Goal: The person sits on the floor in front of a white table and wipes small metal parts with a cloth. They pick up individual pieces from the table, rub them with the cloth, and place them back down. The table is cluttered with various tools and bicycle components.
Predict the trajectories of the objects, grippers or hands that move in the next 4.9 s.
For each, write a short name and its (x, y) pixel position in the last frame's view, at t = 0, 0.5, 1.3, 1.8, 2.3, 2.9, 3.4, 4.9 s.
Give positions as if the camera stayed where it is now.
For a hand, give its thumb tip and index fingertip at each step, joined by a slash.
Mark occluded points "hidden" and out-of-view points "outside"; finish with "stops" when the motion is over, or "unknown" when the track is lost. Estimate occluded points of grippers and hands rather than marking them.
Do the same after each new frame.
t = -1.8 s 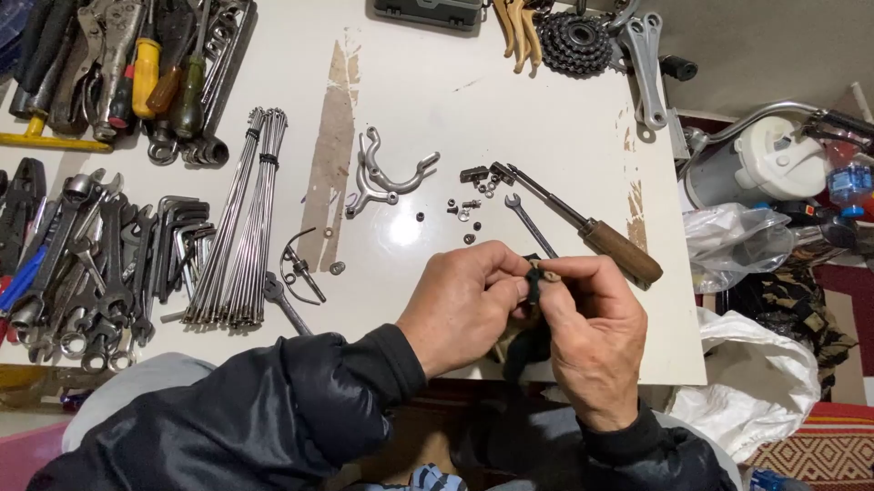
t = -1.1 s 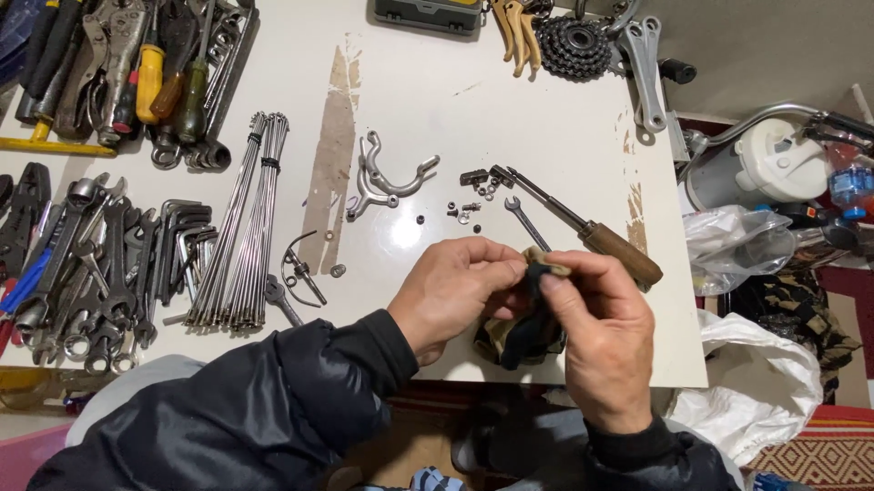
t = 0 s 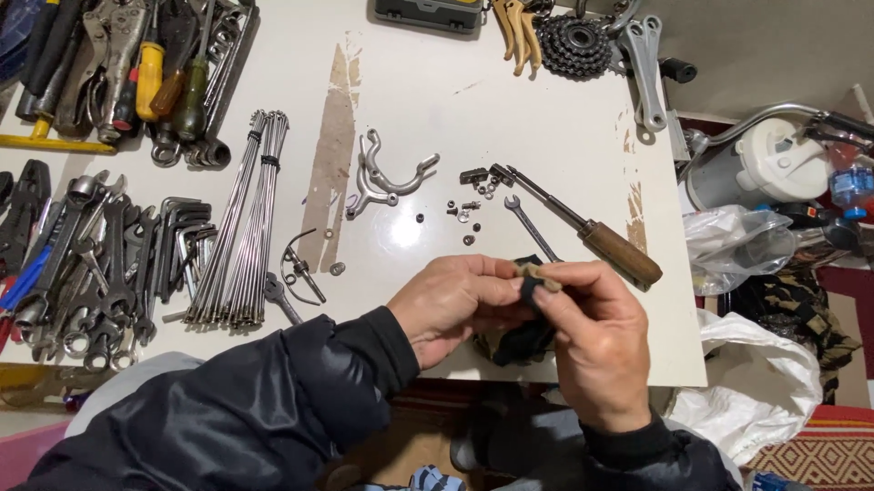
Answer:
black and tan striped cloth: (522, 327) (520, 326) (526, 330) (537, 315) (536, 325) (535, 323) (522, 334) (531, 306)
small silver ring washer: (520, 284) hidden hidden (518, 275) (529, 280) (530, 279) hidden (512, 265)
left hand: (521, 294)/(525, 279) (518, 280)/(527, 274) (522, 299)/(528, 286) (509, 278)/(523, 269) (520, 282)/(531, 268) (523, 276)/(535, 279) (531, 290)/(535, 302) (507, 270)/(524, 258)
right hand: (539, 292)/(543, 272) (529, 292)/(531, 277) (547, 290)/(547, 270) (581, 271)/(585, 255) (569, 271)/(572, 256) (564, 273)/(567, 261) (550, 286)/(548, 278) (574, 268)/(585, 252)

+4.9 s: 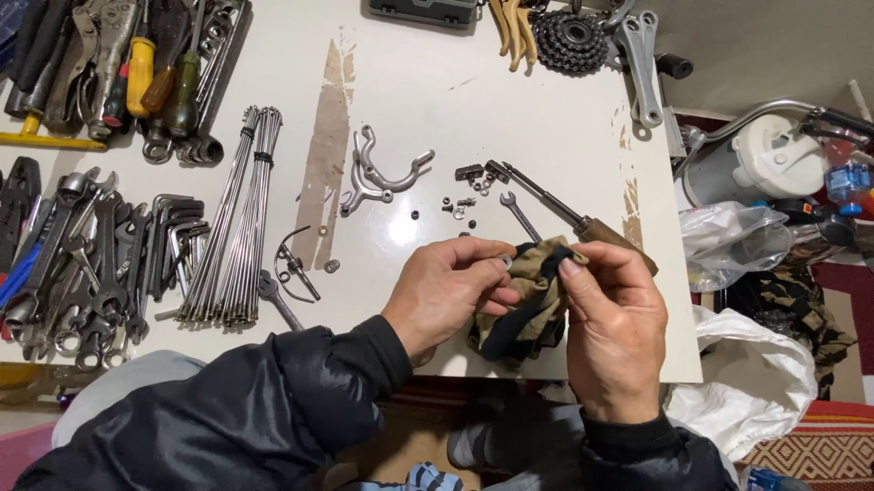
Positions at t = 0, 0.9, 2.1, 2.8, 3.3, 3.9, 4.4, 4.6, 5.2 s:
black and tan striped cloth: (526, 303) (527, 307) (509, 320) (506, 321) (507, 327) (514, 330) stops
small silver ring washer: (507, 262) (508, 268) hidden hidden hidden hidden hidden hidden (513, 282)
left hand: (502, 267)/(519, 255) (508, 275)/(511, 276) (506, 276)/(511, 269) (501, 276)/(513, 276) (502, 271)/(507, 259) (510, 283)/(507, 273) (509, 276)/(507, 272) (522, 291)/(524, 279) (516, 295)/(523, 273)
right hand: (568, 264)/(579, 248) (554, 268)/(562, 249) (524, 283)/(522, 253) (530, 286)/(523, 273) (525, 284)/(518, 274) (529, 290)/(526, 279) (528, 290)/(528, 273) (537, 283)/(537, 275) (539, 286)/(537, 267)

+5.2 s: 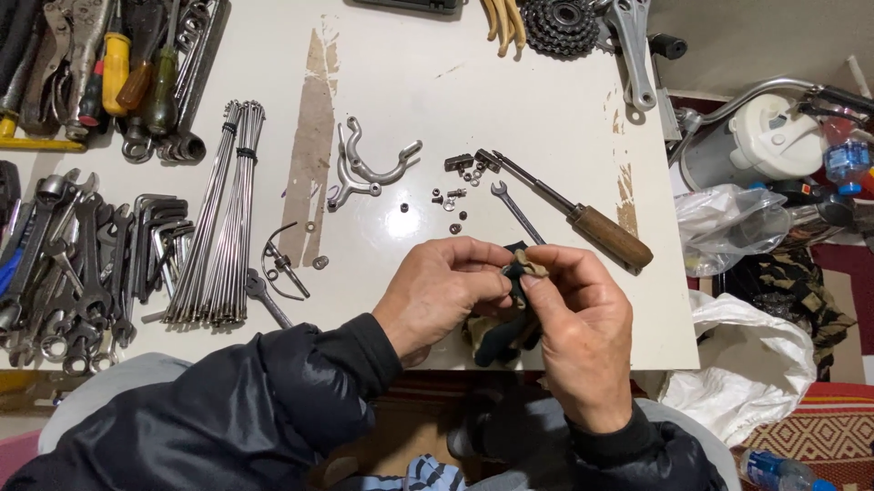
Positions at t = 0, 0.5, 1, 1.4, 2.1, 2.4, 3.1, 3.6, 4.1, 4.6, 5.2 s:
black and tan striped cloth: (505, 321) (512, 311) (505, 321) (502, 320) (497, 326) (491, 326) (571, 291) (545, 291) (526, 297) (572, 282) (621, 277)
left hand: (506, 286)/(514, 264) (505, 275)/(506, 264) (507, 274)/(518, 261) (500, 262)/(514, 256) (511, 282)/(515, 277) (509, 282)/(514, 279) (383, 217)/(392, 238) (419, 209)/(414, 205) (431, 217)/(428, 227) (432, 209)/(429, 219) (475, 207)/(460, 215)
right hand: (529, 277)/(526, 257) (536, 272)/(535, 250) (528, 270)/(526, 250) (518, 286)/(514, 271) (529, 278)/(518, 270) (527, 279)/(518, 270) (660, 230)/(675, 217) (598, 249)/(596, 233) (536, 341)/(542, 271) (633, 256)/(628, 245) (687, 228)/(682, 220)

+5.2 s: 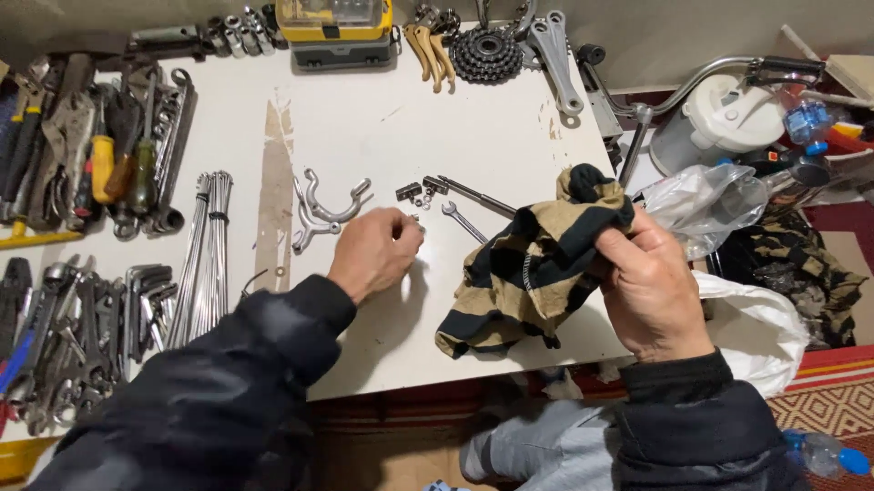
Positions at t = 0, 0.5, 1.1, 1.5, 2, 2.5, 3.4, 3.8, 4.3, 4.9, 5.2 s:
black and tan striped cloth: (535, 266) (426, 303) (408, 317) (408, 309) (411, 322) (425, 314) (394, 322) (401, 319) (405, 313) (399, 322) (406, 303)
left hand: (417, 228)/(410, 238) (414, 274)/(418, 273) (390, 298)/(384, 306) (377, 293)/(376, 295) (380, 302)/(384, 306) (388, 302)/(386, 310) (396, 310)/(381, 321) (400, 303)/(385, 317) (395, 298)/(397, 306) (395, 307)/(391, 324) (388, 297)/(398, 312)
right hand: (581, 211)/(575, 206) (437, 290)/(425, 243) (403, 288)/(409, 280) (426, 306)/(421, 292) (411, 282)/(404, 260) (422, 276)/(412, 257) (398, 308)/(396, 305) (410, 312)/(404, 298) (413, 296)/(416, 289) (404, 304)/(401, 300) (416, 274)/(421, 274)

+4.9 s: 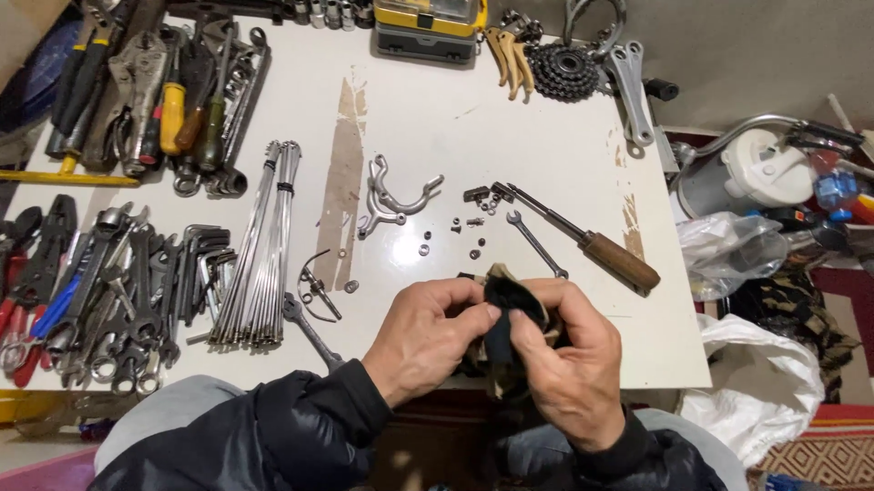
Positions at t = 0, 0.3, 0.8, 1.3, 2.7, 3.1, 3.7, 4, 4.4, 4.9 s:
black and tan striped cloth: (508, 327) (517, 310) (512, 311) (495, 332) (482, 335) (479, 332) (483, 334) (496, 327) (502, 332) (492, 328)
left hand: (493, 311)/(489, 328) (489, 300)/(495, 317) (483, 294)/(490, 302) (481, 300)/(484, 312) (475, 302)/(493, 297) (471, 309)/(487, 309) (473, 315)/(487, 318) (486, 299)/(492, 295) (476, 287)/(488, 284) (481, 298)/(477, 280)
right hand: (518, 311)/(511, 306) (533, 284)/(536, 284) (531, 276)/(536, 246) (501, 286)/(495, 275) (494, 296)/(492, 288) (493, 301)/(491, 297) (497, 299)/(489, 291) (516, 285)/(511, 264) (521, 289)/(516, 274) (503, 283)/(499, 275)

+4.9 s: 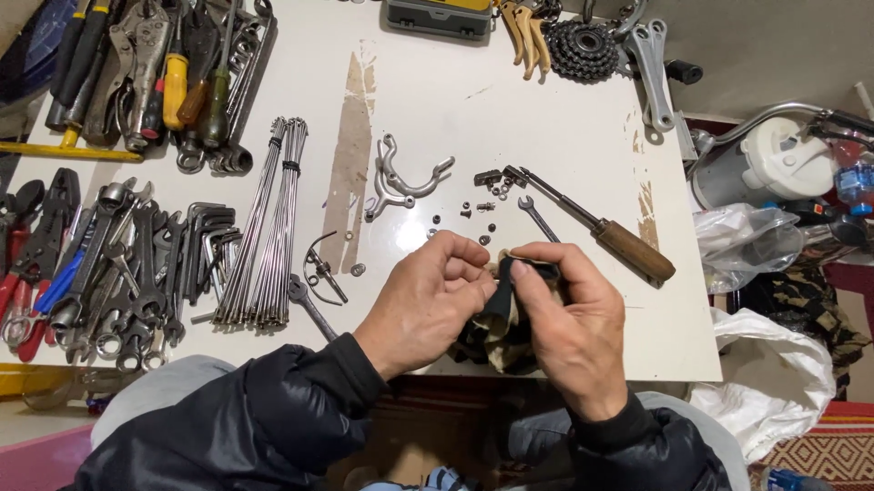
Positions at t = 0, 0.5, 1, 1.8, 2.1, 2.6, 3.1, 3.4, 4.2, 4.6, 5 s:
left hand: (492, 282)/(488, 265) (493, 280)/(496, 273) (486, 277)/(496, 256) (491, 282)/(502, 270) (487, 267)/(498, 256) (483, 276)/(491, 251) (488, 282)/(487, 259) (496, 285)/(493, 269) (489, 283)/(508, 263) stops
right hand: (517, 268)/(513, 260) (528, 268)/(526, 256) (529, 273)/(534, 249) (508, 285)/(506, 266) (524, 275)/(523, 260) (509, 288)/(505, 271) (508, 290)/(501, 277) (522, 274)/(524, 271) (512, 285)/(509, 268) (533, 273)/(537, 257) (484, 305)/(502, 260)

